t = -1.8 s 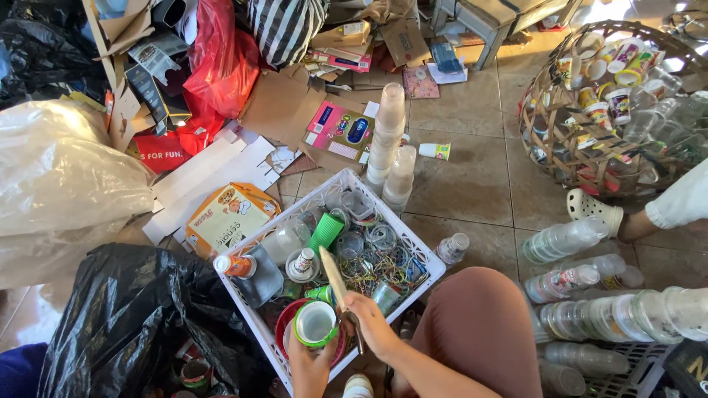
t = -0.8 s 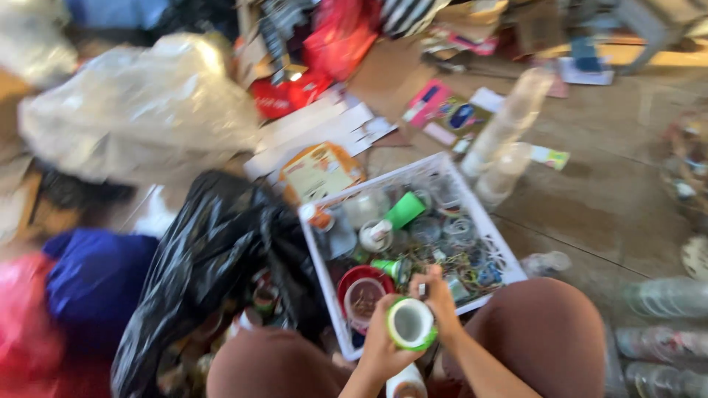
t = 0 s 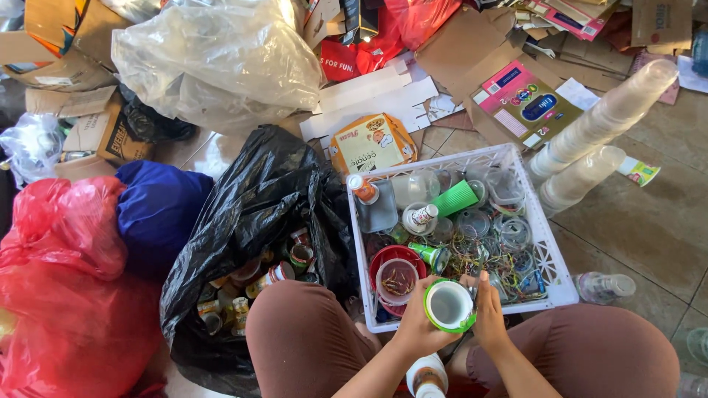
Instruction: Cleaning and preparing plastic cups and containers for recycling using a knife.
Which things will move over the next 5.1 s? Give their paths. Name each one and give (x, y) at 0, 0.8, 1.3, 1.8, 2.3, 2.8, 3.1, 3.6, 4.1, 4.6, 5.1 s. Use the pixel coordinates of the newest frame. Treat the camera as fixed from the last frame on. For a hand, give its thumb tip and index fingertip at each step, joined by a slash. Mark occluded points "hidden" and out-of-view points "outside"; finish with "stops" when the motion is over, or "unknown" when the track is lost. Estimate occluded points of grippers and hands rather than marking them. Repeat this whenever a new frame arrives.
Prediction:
green printed plastic cup: (449, 305) (445, 302) (438, 292) (428, 283) (427, 280) (447, 293) (449, 295) (447, 296) (432, 279) (444, 270) (451, 261)
metal knife: (475, 290) (472, 290) (463, 283) (455, 276) (454, 270) (471, 273) (473, 276) (467, 277) (455, 273) (468, 260) (472, 266)
left hand: (461, 327)/(448, 284) (457, 324)/(450, 287) (454, 312)/(437, 272) (448, 297)/(424, 264) (450, 295)/(428, 260) (459, 310)/(444, 272) (460, 314)/(451, 276) (456, 317)/(455, 283) (446, 299)/(438, 268) (461, 288)/(445, 254) (464, 279)/(448, 241)
right hand: (470, 298)/(480, 273) (480, 276)/(459, 296) (473, 277)/(458, 301) (467, 278)/(458, 307) (467, 274)/(456, 300) (479, 271)/(466, 294) (466, 290)/(478, 265) (473, 273)/(457, 277) (466, 275)/(456, 304) (479, 257)/(455, 265) (502, 252)/(465, 251)

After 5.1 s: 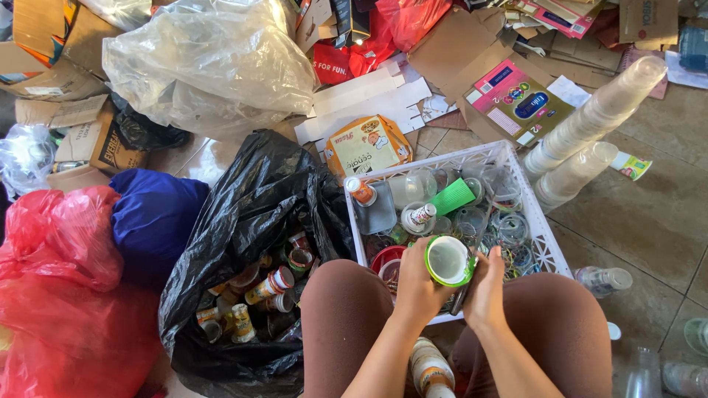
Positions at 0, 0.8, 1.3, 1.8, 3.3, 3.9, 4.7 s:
green printed plastic cup: (448, 261) (440, 257) (434, 252) (432, 262) (446, 267) (436, 261) (423, 262)
metal knife: (470, 265) (459, 235) (469, 237) (466, 248) (475, 250) (463, 249) (445, 250)
left hand: (462, 278)/(443, 242) (468, 266)/(434, 228) (456, 265)/(428, 227) (446, 283)/(432, 246) (463, 284)/(452, 255) (455, 276)/(443, 251) (432, 262)/(425, 252)
right hand: (499, 250)/(463, 251) (491, 236)/(451, 238) (501, 236)/(461, 242) (490, 245)/(458, 269) (484, 255)/(472, 288) (474, 258)/(464, 290) (459, 261)/(457, 294)

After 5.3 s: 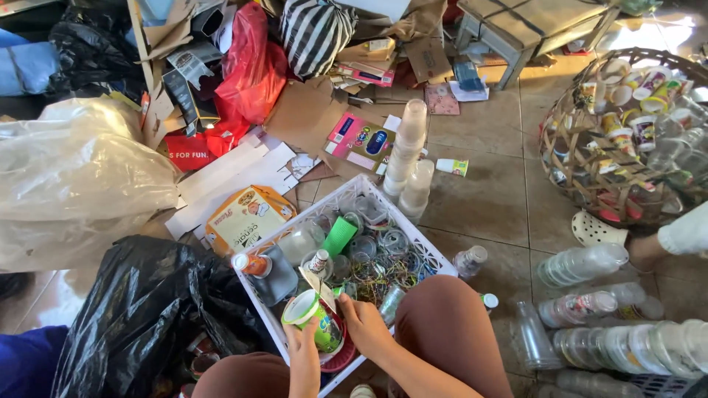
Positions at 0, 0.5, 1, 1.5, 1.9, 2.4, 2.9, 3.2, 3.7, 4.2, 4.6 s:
green printed plastic cup: (313, 318) (314, 322) (333, 336) (336, 339) (328, 336) (318, 329) (311, 327) (305, 326) (322, 327) (316, 323) (305, 321)
metal knife: (327, 296) (333, 295) (359, 305) (361, 313) (354, 316) (345, 300) (340, 300) (333, 299) (352, 301) (344, 300) (338, 303)
left hand: (313, 323)/(301, 304) (325, 328)/(312, 310) (346, 350)/(313, 319) (347, 358)/(320, 316) (343, 351)/(315, 315) (335, 339)/(301, 312) (330, 334)/(294, 312) (324, 330)/(290, 311) (338, 338)/(301, 312) (333, 335)/(299, 311) (324, 328)/(287, 310)
right hand: (342, 298)/(351, 330) (352, 292)/(341, 311) (366, 291)/(344, 312) (368, 287)/(348, 310) (358, 291)/(337, 318) (352, 296)/(356, 329) (347, 300)/(352, 333) (342, 303)/(348, 336) (355, 295)/(355, 327) (349, 299)/(341, 331) (351, 296)/(335, 327)

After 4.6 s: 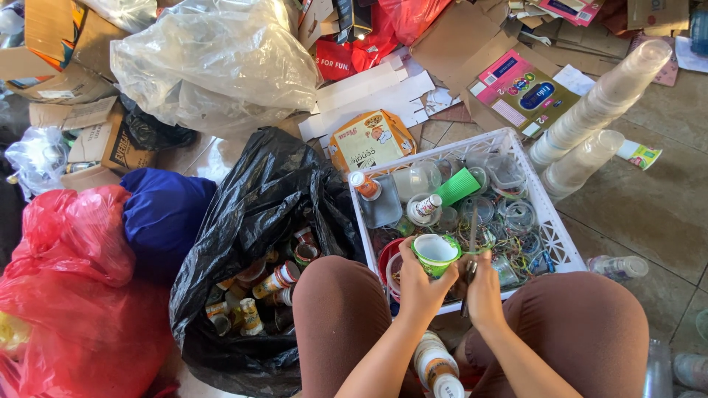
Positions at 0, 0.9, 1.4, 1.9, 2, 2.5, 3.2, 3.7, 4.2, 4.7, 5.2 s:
left hand: (452, 268)/(420, 237) (460, 276)/(429, 238) (460, 277)/(430, 239) (456, 279)/(429, 241) (453, 277)/(426, 240) (452, 274)/(426, 242) (458, 278)/(430, 245) (458, 276)/(427, 244) (461, 279)/(432, 246) (462, 283)/(436, 254) (461, 279)/(435, 253)
right hand: (487, 251)/(457, 272) (493, 252)/(463, 259) (488, 252)/(460, 263) (475, 254)/(459, 272) (473, 255)/(457, 272) (472, 256)/(457, 279) (480, 257)/(465, 283) (481, 257)/(459, 268) (481, 257)/(457, 268) (479, 258)/(466, 281) (479, 258)/(462, 271)

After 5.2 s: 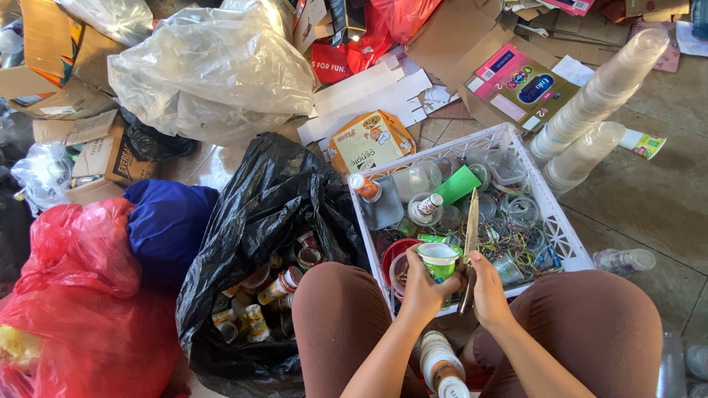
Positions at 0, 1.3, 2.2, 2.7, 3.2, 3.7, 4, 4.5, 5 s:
green printed plastic cup: (438, 262) (439, 261) (429, 267) (429, 265) (432, 265) (439, 262) (447, 265) (462, 276) (460, 294)
metal knife: (469, 250) (471, 249) (483, 271) (484, 268) (486, 268) (501, 274) (491, 260) (513, 239) (495, 246)
left hand: (459, 276)/(432, 251) (459, 278)/(430, 247) (448, 283)/(419, 250) (446, 283)/(421, 249) (446, 284)/(418, 247) (451, 282)/(426, 248) (463, 284)/(431, 246) (470, 291)/(462, 254) (458, 309)/(469, 274)
right hand: (477, 254)/(461, 267) (468, 260)/(459, 258) (462, 268)/(463, 272) (461, 267)/(464, 271) (463, 268)/(469, 273) (481, 277)/(481, 272) (476, 290)/(502, 252) (507, 262)/(514, 230) (480, 287)/(480, 243)

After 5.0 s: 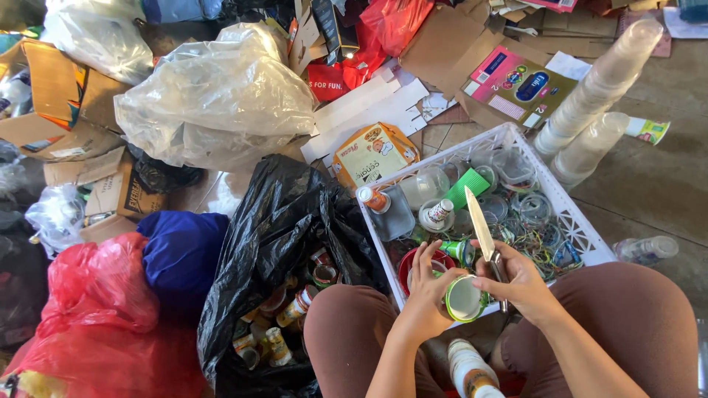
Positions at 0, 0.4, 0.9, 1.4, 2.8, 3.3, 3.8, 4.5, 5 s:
green printed plastic cup: (458, 295) (461, 271) (446, 258) (391, 244) stops
metal knife: (487, 245) (514, 266) (519, 253) (470, 271) (471, 271) (465, 270) (467, 271) (473, 278) (465, 283)
left hand: (458, 310)/(464, 275) (454, 281)/(438, 254) (435, 267)/(447, 251) (393, 252)/(404, 244) stops
right hand: (477, 286)/(473, 244) (487, 266)/(494, 249) (483, 269)/(497, 261) (485, 276)/(480, 271) (492, 283)/(472, 263) (490, 282)/(474, 266) (490, 282)/(471, 263) (492, 287)/(473, 269) (487, 293)/(466, 274)

